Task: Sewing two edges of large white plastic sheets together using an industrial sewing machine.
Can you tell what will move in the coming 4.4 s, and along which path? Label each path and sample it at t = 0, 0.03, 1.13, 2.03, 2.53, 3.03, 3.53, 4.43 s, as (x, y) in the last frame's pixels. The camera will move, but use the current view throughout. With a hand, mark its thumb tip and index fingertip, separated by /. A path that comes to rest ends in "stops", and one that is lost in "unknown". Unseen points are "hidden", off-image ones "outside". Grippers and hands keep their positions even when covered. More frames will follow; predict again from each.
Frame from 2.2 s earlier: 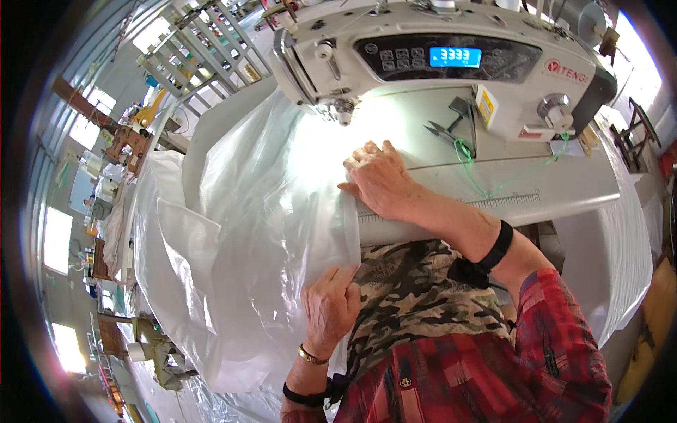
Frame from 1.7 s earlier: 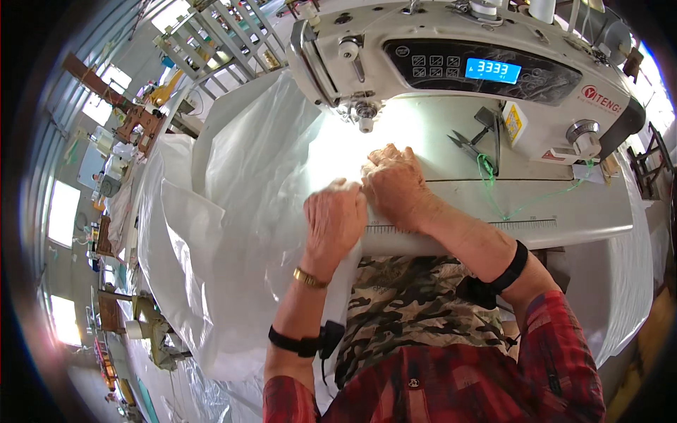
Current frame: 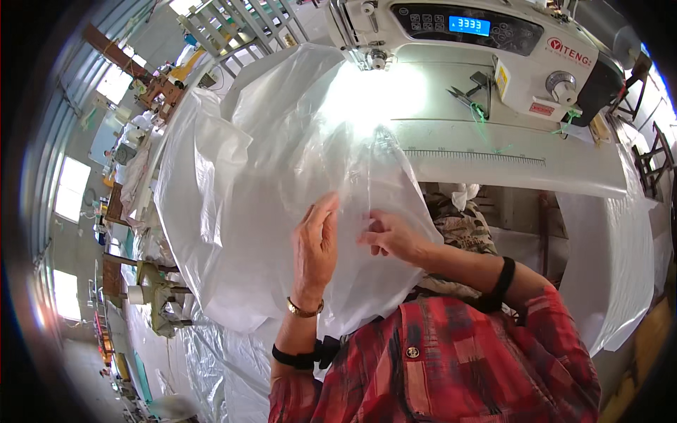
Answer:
large translucent white plastic sheet: (286, 196) (287, 196) (290, 204) (294, 208) (293, 203) (293, 209) (279, 233) (274, 207)
left hand: (334, 213)/(333, 196) (336, 214)/(333, 197) (298, 241)/(296, 249) (301, 241)/(297, 242) (297, 242)/(296, 244) (351, 271)/(352, 267) (373, 271)/(371, 268) (327, 268)/(332, 262)
right hand: (361, 236)/(360, 229) (359, 238)/(357, 234) (350, 254)/(353, 263) (356, 252)/(357, 259) (360, 251)/(361, 254) (430, 227)/(433, 218) (385, 301)/(393, 298) (314, 231)/(306, 222)

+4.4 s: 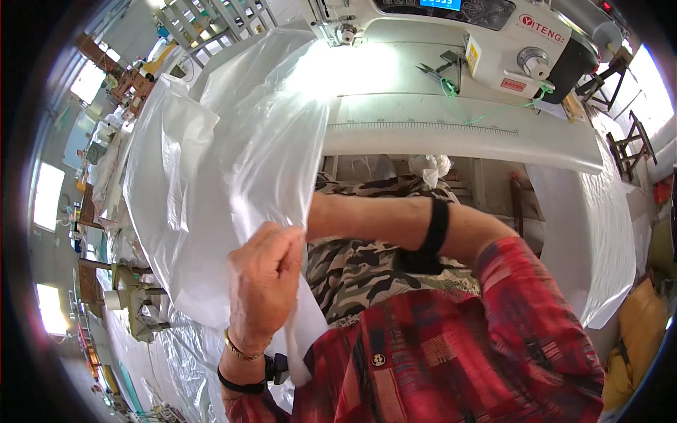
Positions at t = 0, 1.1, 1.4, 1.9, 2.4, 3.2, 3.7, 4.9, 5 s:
large translucent white plastic sheet: (238, 185) (239, 215) (235, 208) (254, 155) (244, 139) (238, 156) (235, 173) (244, 180) (244, 178)
left hand: (294, 243)/(298, 236) (342, 271)/(344, 247) (332, 272)/(331, 238) (340, 250)/(345, 231) (330, 175)/(336, 166) (318, 179)/(302, 149) (308, 218)/(296, 208) (325, 197)/(312, 194) (328, 188)/(316, 171)
right hand: (281, 212)/(272, 203) (354, 116)/(343, 116) (335, 115)/(333, 103) (337, 110)/(350, 101) (335, 117)/(349, 107) (344, 108)/(342, 91) (371, 181)/(377, 169) (365, 164)/(352, 166) (366, 163)/(351, 165)

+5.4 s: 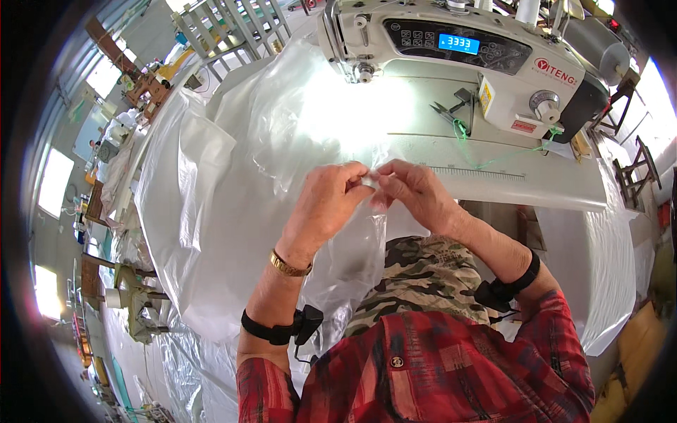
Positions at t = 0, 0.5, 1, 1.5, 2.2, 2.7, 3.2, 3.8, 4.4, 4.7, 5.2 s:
large translucent white plastic sheet: (259, 201) (262, 198) (298, 218) (264, 179) (268, 180) (292, 177) (302, 184) (296, 193) (308, 190) (305, 193) (296, 195)
left hand: (366, 189)/(362, 179) (357, 147)/(350, 154) (340, 137)/(331, 145) (349, 145)/(339, 150) (354, 140)/(347, 143) (385, 176)/(384, 168) (392, 183)/(390, 179) (391, 185)/(390, 180) (393, 182)/(395, 173) stops
right hand: (381, 182)/(374, 186) (377, 221)/(373, 215) (437, 263)/(438, 264) (381, 188)/(391, 164) (391, 160)/(400, 161) (389, 146)/(394, 148) (417, 201)/(428, 200) (416, 242)/(417, 245) (406, 235)/(409, 216) (418, 229)/(421, 234) (430, 234)/(436, 220)

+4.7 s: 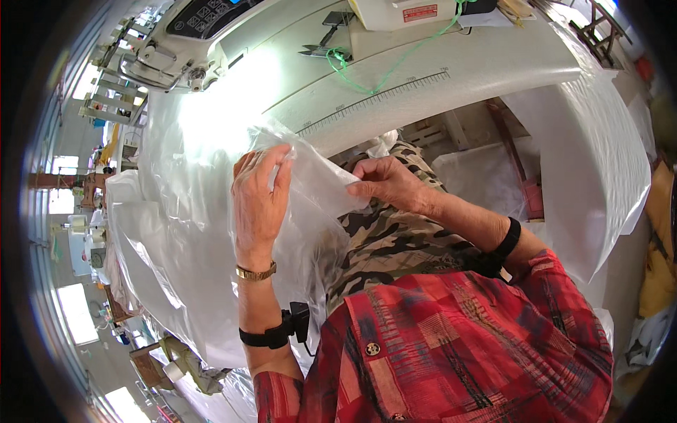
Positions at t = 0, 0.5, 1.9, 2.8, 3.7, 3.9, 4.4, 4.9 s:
large translucent white plastic sheet: (212, 227) (210, 231) (215, 231) (214, 239) (215, 243) (216, 244) (213, 253) (206, 237)
left hand: (287, 162)/(284, 156) (289, 161)/(284, 152) (295, 166)/(292, 162) (311, 169)/(302, 174) (308, 176)/(315, 181) (312, 183)/(320, 192) (322, 207)/(293, 191) (299, 213)/(300, 212)
right hand: (347, 193)/(356, 195) (367, 189)/(368, 171) (364, 186)/(366, 182) (352, 223)/(363, 218) (298, 165)/(316, 177) (297, 168)/(314, 177) (289, 178)/(302, 187) (276, 160)/(287, 147)

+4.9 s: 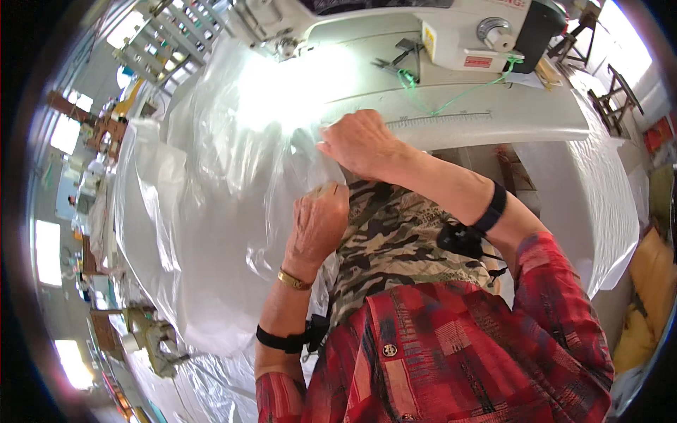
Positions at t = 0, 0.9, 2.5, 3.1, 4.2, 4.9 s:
large translucent white plastic sheet: (233, 201) (208, 164) (196, 155) (190, 178) (200, 184) (199, 188)
left hand: (336, 203)/(338, 202) (298, 151)/(296, 148) (206, 230)/(204, 224) (277, 131)/(277, 123) (315, 133)/(311, 134) (308, 137)/(304, 140)
right hand: (325, 149)/(337, 141) (301, 127)/(308, 110) (324, 119)/(309, 118) (331, 121)/(313, 123) (325, 113)/(316, 111) (319, 113)/(310, 110)

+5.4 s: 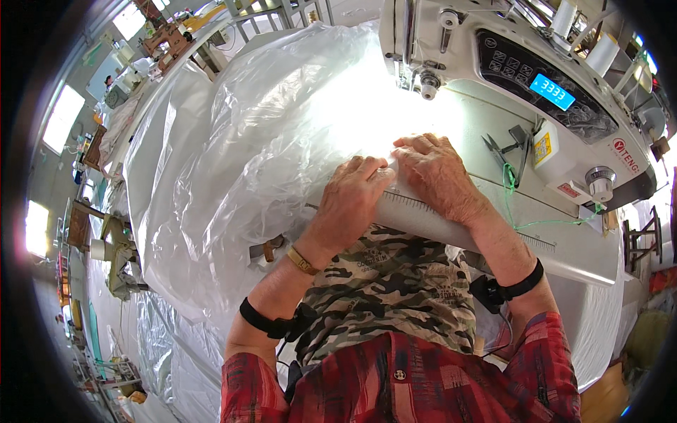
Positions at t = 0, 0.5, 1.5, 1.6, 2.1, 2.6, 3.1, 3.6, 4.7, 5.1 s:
large translucent white plastic sheet: (243, 174) (240, 176) (236, 170) (236, 166) (244, 144) (254, 125) (253, 130) (247, 136) stops
left hand: (373, 189)/(387, 171) (375, 189)/(389, 177) (387, 171)/(385, 166) (390, 174)/(390, 167) (387, 177)/(386, 175) (380, 157)/(383, 154) (380, 145)/(384, 139) (386, 140)/(383, 136) (382, 131)/(379, 125) (382, 138)/(381, 131)
right hand: (408, 166)/(397, 153) (411, 170)/(399, 159) (408, 172)/(399, 163) (407, 173)/(400, 164) (403, 162)/(399, 145) (399, 157)/(399, 142) (395, 155)/(400, 145) (400, 140)/(404, 139) (409, 139)/(403, 127) (412, 145)/(409, 145)

